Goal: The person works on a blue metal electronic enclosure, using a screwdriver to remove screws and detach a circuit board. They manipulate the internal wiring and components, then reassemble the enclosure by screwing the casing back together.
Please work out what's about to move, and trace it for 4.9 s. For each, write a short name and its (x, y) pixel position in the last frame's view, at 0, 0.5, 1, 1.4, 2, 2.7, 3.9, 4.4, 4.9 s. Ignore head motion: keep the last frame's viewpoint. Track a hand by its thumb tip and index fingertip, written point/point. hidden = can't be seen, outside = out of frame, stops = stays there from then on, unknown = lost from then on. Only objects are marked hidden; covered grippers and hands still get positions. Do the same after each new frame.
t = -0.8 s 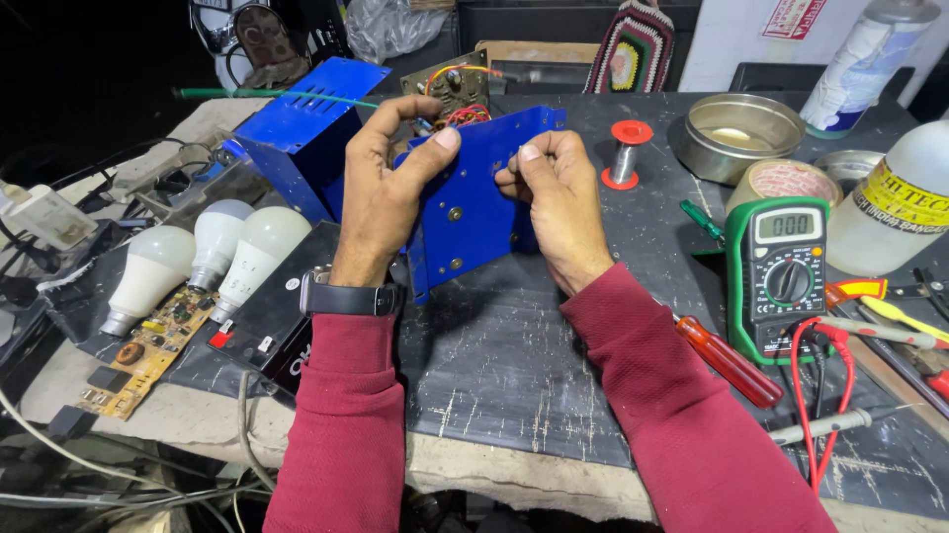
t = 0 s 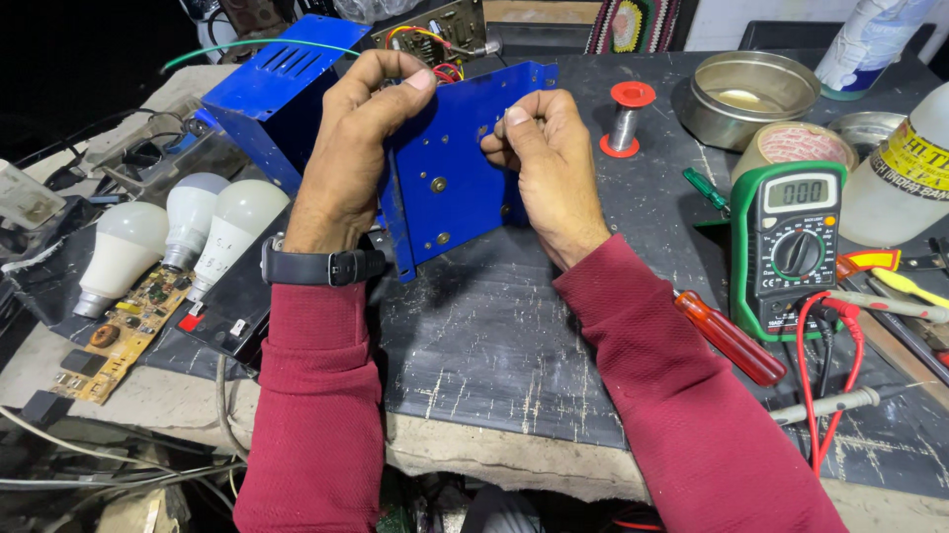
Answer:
blue metal base plate with wiring: (457, 166) (464, 170) (466, 171) (463, 171) (460, 170) (434, 168) (433, 167) (447, 157) (435, 169)
small metal screw: (492, 132) (498, 134) (497, 135) (496, 136) (486, 136) hidden hidden hidden (433, 153)
left hand: (420, 79)/(424, 77) (430, 103)/(432, 79) (429, 109)/(438, 85) (425, 107)/(432, 85) (420, 106)/(430, 86) (418, 105)/(426, 86) (417, 106)/(420, 88) (419, 104)/(424, 79) (413, 110)/(415, 86)
right hand: (513, 107)/(510, 116) (518, 109)/(513, 117) (518, 112)/(513, 118) (516, 113)/(511, 120) (499, 127)/(500, 127) (449, 153)/(455, 146) (442, 154)/(453, 150) (443, 145)/(465, 160) (440, 162)/(447, 149)

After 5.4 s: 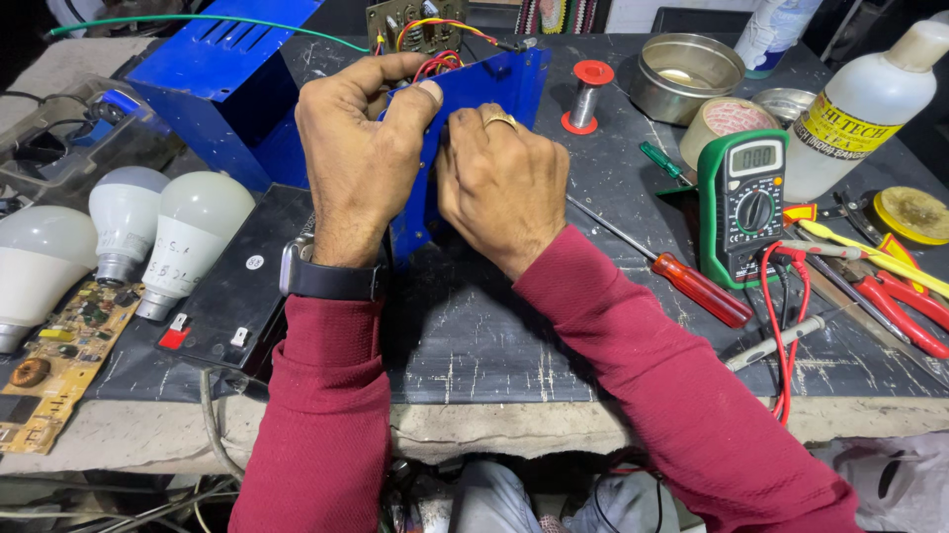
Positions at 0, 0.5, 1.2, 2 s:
red-handled screwdriver: (661, 264) (661, 264) (661, 264) (657, 236)
right hand: (444, 135)/(463, 137) (455, 118)/(473, 152) (446, 123)/(462, 136) (657, 259)/(670, 233)

